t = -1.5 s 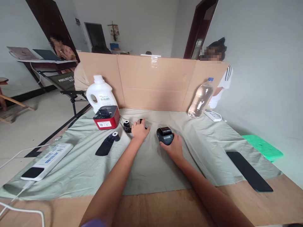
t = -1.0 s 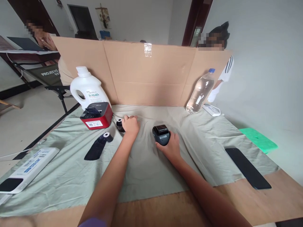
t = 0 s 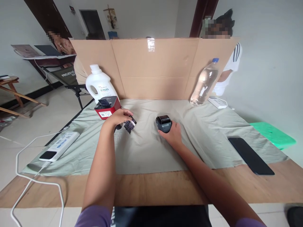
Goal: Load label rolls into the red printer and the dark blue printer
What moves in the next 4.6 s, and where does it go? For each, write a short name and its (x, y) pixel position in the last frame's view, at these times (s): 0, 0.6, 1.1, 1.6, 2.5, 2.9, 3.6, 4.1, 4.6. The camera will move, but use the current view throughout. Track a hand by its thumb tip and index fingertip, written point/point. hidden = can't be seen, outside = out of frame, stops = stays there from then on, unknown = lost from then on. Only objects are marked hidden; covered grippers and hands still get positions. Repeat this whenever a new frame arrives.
dark blue label printer: (164, 124) (164, 124) (164, 123) (164, 124) (164, 124) (162, 125) (156, 130) stops
thin black label roll: (130, 124) (123, 130) (117, 138) (117, 138) (117, 134) stops
left hand: (131, 119)/(132, 116) (121, 126)/(123, 121) (118, 134)/(120, 129) (118, 134)/(117, 130) (125, 117)/(125, 111) (142, 122)/(141, 118) (147, 138)/(151, 126) (147, 136)/(151, 127) (148, 136)/(152, 128)
right hand: (160, 130)/(170, 122) (160, 131)/(170, 123) (160, 131)/(170, 122) (160, 131)/(170, 122) (160, 130)/(170, 122) (160, 132)/(171, 118) (151, 138)/(164, 122) stops

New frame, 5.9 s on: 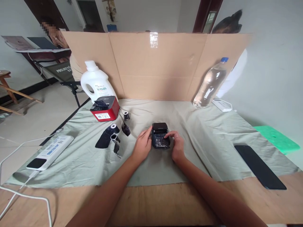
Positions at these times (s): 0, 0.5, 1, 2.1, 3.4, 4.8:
dark blue label printer: (160, 136) (167, 137) (164, 140) stops
thick black label roll: (111, 130) (111, 130) (111, 130) (111, 130) (109, 129) (142, 134)
black label roll with long printed strip: (161, 138) (162, 130) (162, 129) (84, 133) hidden (91, 137)
left hand: (149, 137)/(153, 126) (157, 126)/(161, 124) (159, 129)/(163, 125) (86, 133)/(79, 138) (109, 127)/(108, 124) (146, 137)/(139, 127)
right hand: (176, 134)/(166, 138) (175, 133)/(167, 137) (179, 130)/(172, 133) (175, 130)/(171, 133) (173, 130)/(169, 133) (147, 131)/(145, 128)

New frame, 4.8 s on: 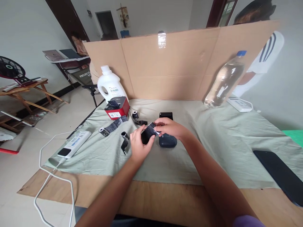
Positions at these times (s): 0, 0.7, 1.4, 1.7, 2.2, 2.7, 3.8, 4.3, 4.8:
left hand: (152, 135)/(146, 126) (150, 135)/(149, 130) (150, 135)/(151, 134) (149, 136)/(151, 135) (151, 134)/(151, 130) (151, 134)/(151, 132) (146, 131)/(146, 131) (146, 133)/(145, 133) (150, 134)/(147, 128)
right hand: (153, 129)/(152, 127) (153, 132)/(150, 128) (153, 133)/(150, 130) (152, 134)/(149, 131) (152, 137)/(148, 137) (151, 138)/(148, 135) (149, 129)/(149, 132) (149, 130)/(150, 134) (153, 127)/(151, 130)

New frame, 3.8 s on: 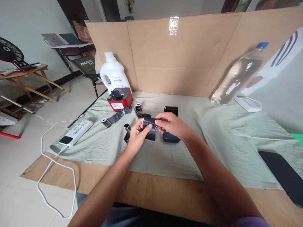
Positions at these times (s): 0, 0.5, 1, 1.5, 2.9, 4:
thick black label roll: (150, 125) (151, 126) (153, 126) (158, 123) (171, 120) (131, 116)
left hand: (151, 124)/(151, 124) (152, 126)/(150, 126) (155, 128)/(152, 121) (157, 129)/(151, 117) (162, 136)/(160, 126) (169, 157)/(171, 154)
right hand: (155, 122)/(155, 126) (155, 123)/(156, 127) (159, 121)/(157, 123) (164, 118)/(163, 119) (177, 112)/(180, 117) (132, 113)/(134, 112)

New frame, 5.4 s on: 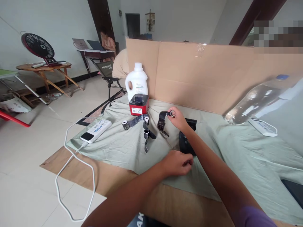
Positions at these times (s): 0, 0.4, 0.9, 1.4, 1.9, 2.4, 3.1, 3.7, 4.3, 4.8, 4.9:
dark blue label printer: (186, 141) (186, 141) (186, 141) (186, 141) (186, 141) (192, 143) (187, 142) (187, 139) (245, 132) stops
small black label roll: (166, 115) (198, 130) (199, 132) (193, 138) (189, 138) (197, 140) (197, 161) hidden hidden hidden hidden
left hand: (188, 165)/(191, 166) (187, 132)/(180, 121) (201, 137)/(193, 132) (202, 156)/(196, 147) (198, 150)/(192, 146) (197, 165)/(198, 166) (203, 171)/(200, 170) (187, 137)/(181, 134) (250, 131)/(236, 124) (245, 131)/(230, 125) (238, 128)/(226, 121)
right hand: (168, 116)/(168, 113) (200, 131)/(203, 127) (207, 136)/(203, 127) (196, 137)/(192, 132) (193, 135)/(189, 134) (200, 127)/(200, 125) (190, 137)/(189, 130) (191, 130)/(188, 128) (258, 128)/(248, 126) (261, 130)/(251, 130) (261, 128)/(255, 126)

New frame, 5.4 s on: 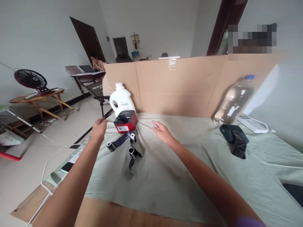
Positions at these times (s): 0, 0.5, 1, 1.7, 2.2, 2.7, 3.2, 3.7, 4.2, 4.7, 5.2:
red label printer: (125, 122) (125, 121) (160, 119) (178, 144) (178, 145) (178, 144) (178, 144) (179, 145) (179, 143) (180, 144) (176, 145)
right hand: (152, 126)/(150, 120) (123, 126)/(131, 113) (158, 128)/(170, 110) (179, 155)/(190, 137) (180, 156)/(191, 138) (181, 156)/(190, 138) (181, 156)/(190, 138) (183, 155)/(191, 137) (189, 127)/(184, 125) (178, 139)/(175, 138) (177, 140)/(177, 137)

